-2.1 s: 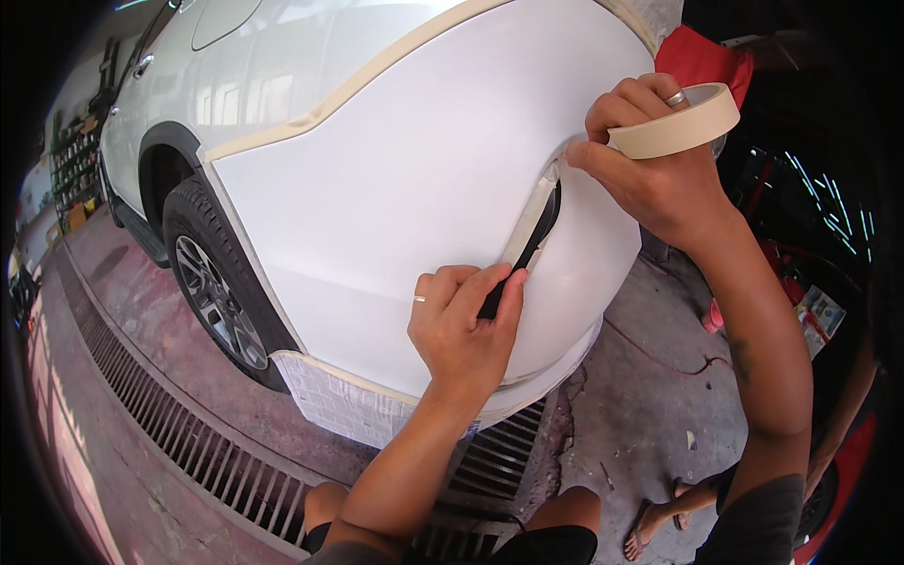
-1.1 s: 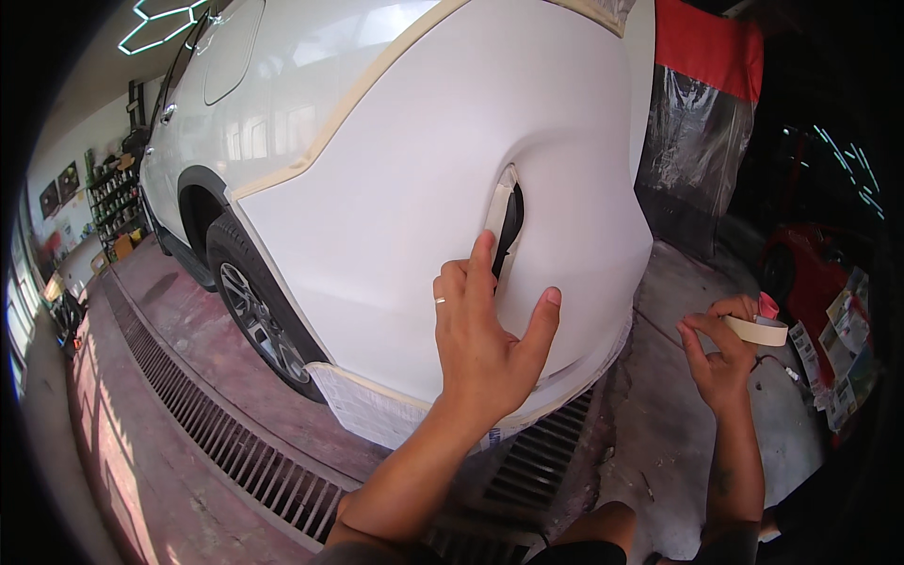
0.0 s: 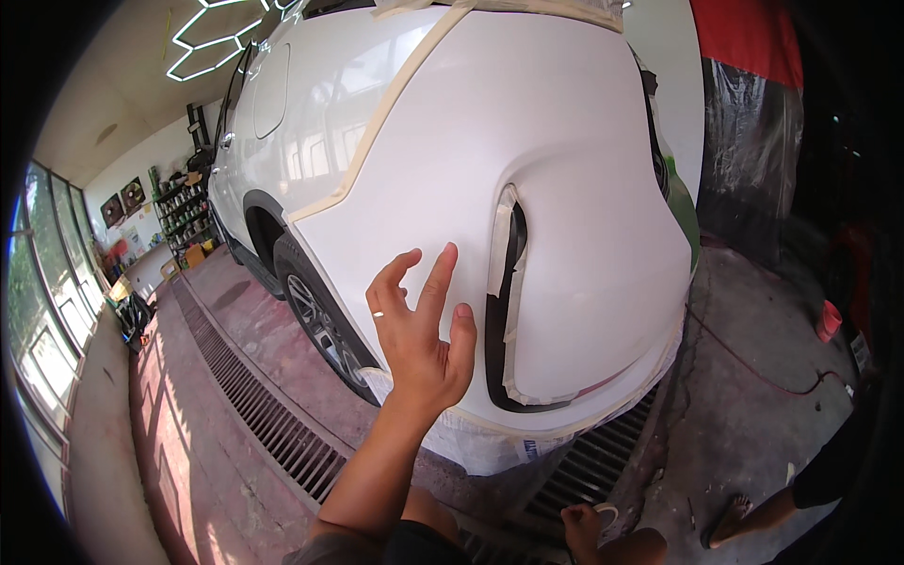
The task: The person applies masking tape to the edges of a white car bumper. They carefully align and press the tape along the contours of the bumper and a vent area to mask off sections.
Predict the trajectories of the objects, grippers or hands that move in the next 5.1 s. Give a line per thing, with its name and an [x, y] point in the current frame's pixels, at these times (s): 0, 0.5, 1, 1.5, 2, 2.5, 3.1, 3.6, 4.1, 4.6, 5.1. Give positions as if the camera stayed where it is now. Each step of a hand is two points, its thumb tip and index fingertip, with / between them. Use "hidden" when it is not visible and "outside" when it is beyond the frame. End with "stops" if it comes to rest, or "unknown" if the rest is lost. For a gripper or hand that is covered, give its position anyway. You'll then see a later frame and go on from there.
masking tape roll: [603, 517] [599, 516] [592, 514] [583, 511] [582, 508] [579, 503] [588, 509] [554, 518] [580, 493] [564, 500] [549, 512]
left hand: [464, 305]/[447, 249] [528, 364]/[488, 292] [563, 302]/[507, 215] [522, 309]/[490, 239] [473, 214]/[468, 100] [468, 232]/[425, 105] [486, 330]/[462, 259] [514, 350]/[478, 277] [556, 500]/[565, 473] [543, 517]/[552, 489] [534, 530]/[534, 508]
right hand: [562, 512]/[568, 511] [558, 510]/[563, 512] [553, 509]/[557, 511] [544, 508]/[548, 510] [541, 506]/[547, 506] [535, 503]/[541, 501] [551, 506]/[553, 505] [541, 515]/[566, 499] [560, 515]/[574, 488] [542, 525]/[549, 507] [529, 535]/[534, 523]

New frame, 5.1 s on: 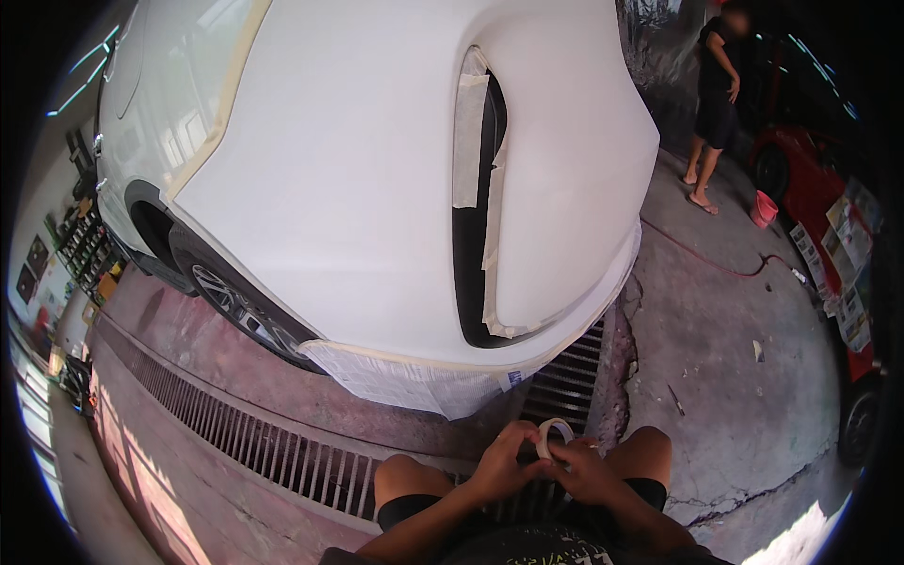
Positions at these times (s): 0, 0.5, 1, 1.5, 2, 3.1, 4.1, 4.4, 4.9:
masking tape roll: [555, 441] [547, 443] [557, 437] [577, 393] [587, 359] [644, 176] [619, 142] [609, 138] [583, 130]
left hand: [546, 463]/[539, 440] [524, 448]/[523, 437] [534, 450]/[528, 445] [531, 422]/[523, 424] [518, 423]/[508, 423] [464, 296]/[457, 297] [481, 282]/[466, 272] [491, 275]/[477, 273] [488, 270]/[475, 274]
right hand: [544, 471]/[544, 456] [539, 477]/[536, 461] [558, 459]/[549, 425] [575, 392]/[564, 371] [578, 384]/[551, 367] [547, 244]/[505, 236] [544, 220]/[491, 208] [546, 205]/[500, 201] [532, 207]/[490, 201]

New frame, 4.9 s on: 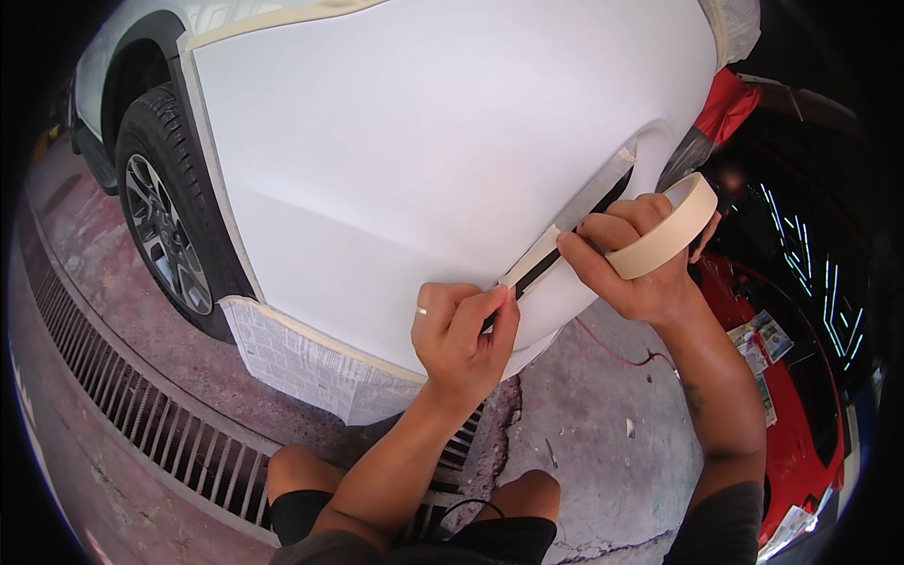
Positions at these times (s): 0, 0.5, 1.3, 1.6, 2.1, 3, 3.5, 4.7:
masking tape roll: [662, 227] [657, 220] [656, 216] [658, 221] [655, 219] [655, 220] [653, 212] [613, 397]
left hand: [505, 291]/[503, 291] [509, 291]/[510, 292] [508, 287]/[504, 289] [506, 289]/[502, 291] [510, 289]/[505, 292] [507, 288]/[504, 289] [504, 288]/[502, 287] [513, 334]/[496, 281]
right hand: [585, 257]/[570, 239] [588, 259]/[572, 236] [582, 251]/[566, 228] [582, 252]/[566, 229] [585, 249]/[565, 230] [580, 258]/[564, 229] [583, 258]/[565, 230] [576, 395]/[583, 387]

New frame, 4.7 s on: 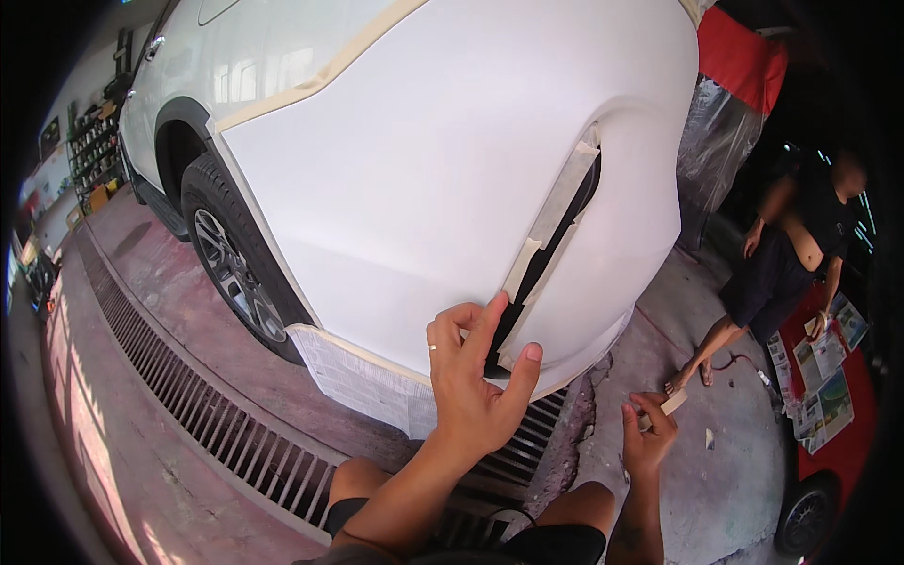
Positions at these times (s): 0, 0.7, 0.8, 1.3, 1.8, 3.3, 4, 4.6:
masking tape roll: [664, 408] [583, 447] [582, 450] [573, 457] [569, 462] [504, 460] [464, 476] [460, 480]
left hand: [527, 347]/[505, 297] [558, 328]/[512, 261] [561, 324]/[515, 254] [523, 320]/[499, 264] [560, 309]/[525, 233] [496, 359]/[453, 281] [568, 327]/[485, 246] [489, 350]/[465, 294]
right hand: [625, 408]/[632, 399] [548, 457]/[553, 451] [547, 459]/[552, 453] [540, 465]/[543, 459] [536, 470]/[540, 463] [481, 474]/[480, 468] [450, 486]/[448, 476] [448, 490]/[446, 480]

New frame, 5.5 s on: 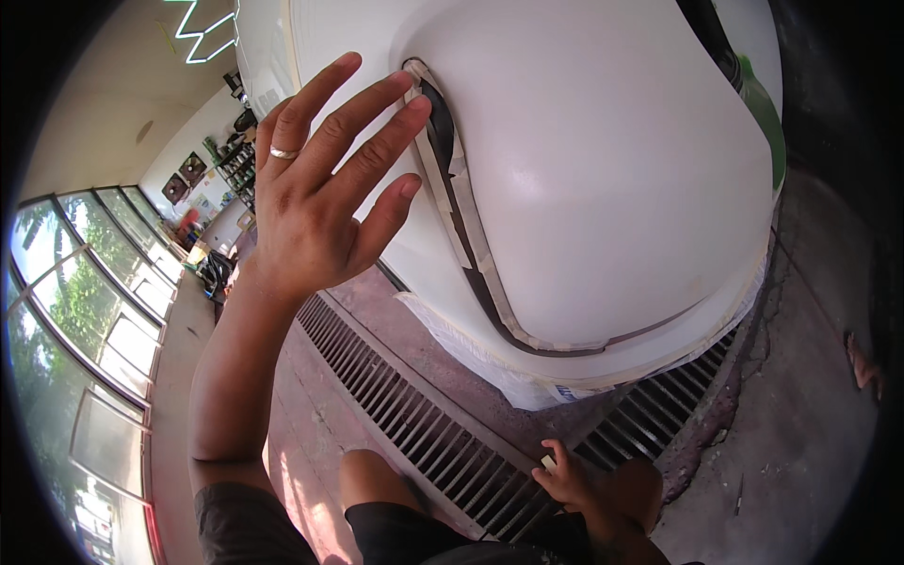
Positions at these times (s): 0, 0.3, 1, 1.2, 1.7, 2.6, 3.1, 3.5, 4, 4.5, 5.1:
masking tape roll: [549, 463] [546, 450] [517, 466] [518, 386] [561, 256] [514, 325] [476, 415] [443, 422] [453, 445] [440, 414] [445, 409]
left hand: [397, 166]/[416, 103] [429, 149]/[444, 104] [375, 208]/[371, 180] [390, 369]/[395, 349] [427, 438]/[438, 422] [426, 415]/[444, 382] [414, 362]/[419, 351] [411, 427]/[415, 394] [441, 425]/[458, 408] [431, 396]/[438, 382] [424, 395]/[431, 389]
right hand: [532, 471]/[545, 443] [529, 473]/[545, 450] [514, 425]/[561, 412] [513, 341]/[545, 344] [520, 167]/[556, 182] [518, 269]/[528, 304] [482, 421]/[519, 407] [436, 432]/[476, 418] [427, 425]/[432, 404] [412, 411]/[424, 383] [413, 418]/[440, 391]

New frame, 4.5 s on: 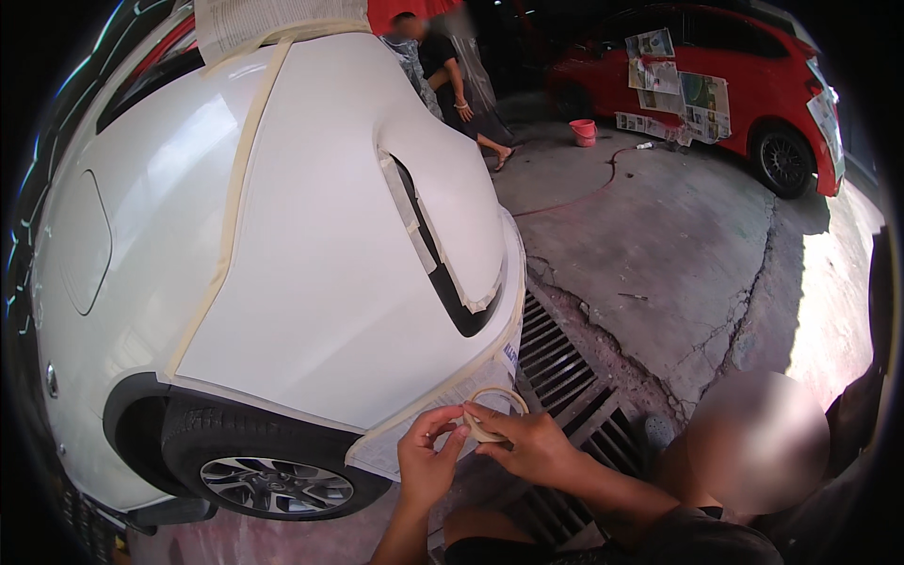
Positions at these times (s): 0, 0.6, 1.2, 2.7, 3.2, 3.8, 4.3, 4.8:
masking tape roll: [496, 417] [492, 415] [548, 391] [516, 300] [516, 312] [507, 320] [501, 337] [500, 330]
left hand: [473, 431]/[464, 417] [469, 438]/[465, 433] [451, 382]/[444, 384] [434, 262]/[446, 244] [433, 257]/[445, 247] [396, 278]/[419, 268] [376, 283]/[410, 265] [376, 283]/[411, 267]
right hand: [482, 452]/[468, 399] [489, 453]/[477, 403] [528, 389]/[522, 347] [474, 303]/[473, 300] [467, 314]/[473, 304] [445, 330]/[456, 320] [436, 338]/[452, 325] [437, 332]/[448, 322]

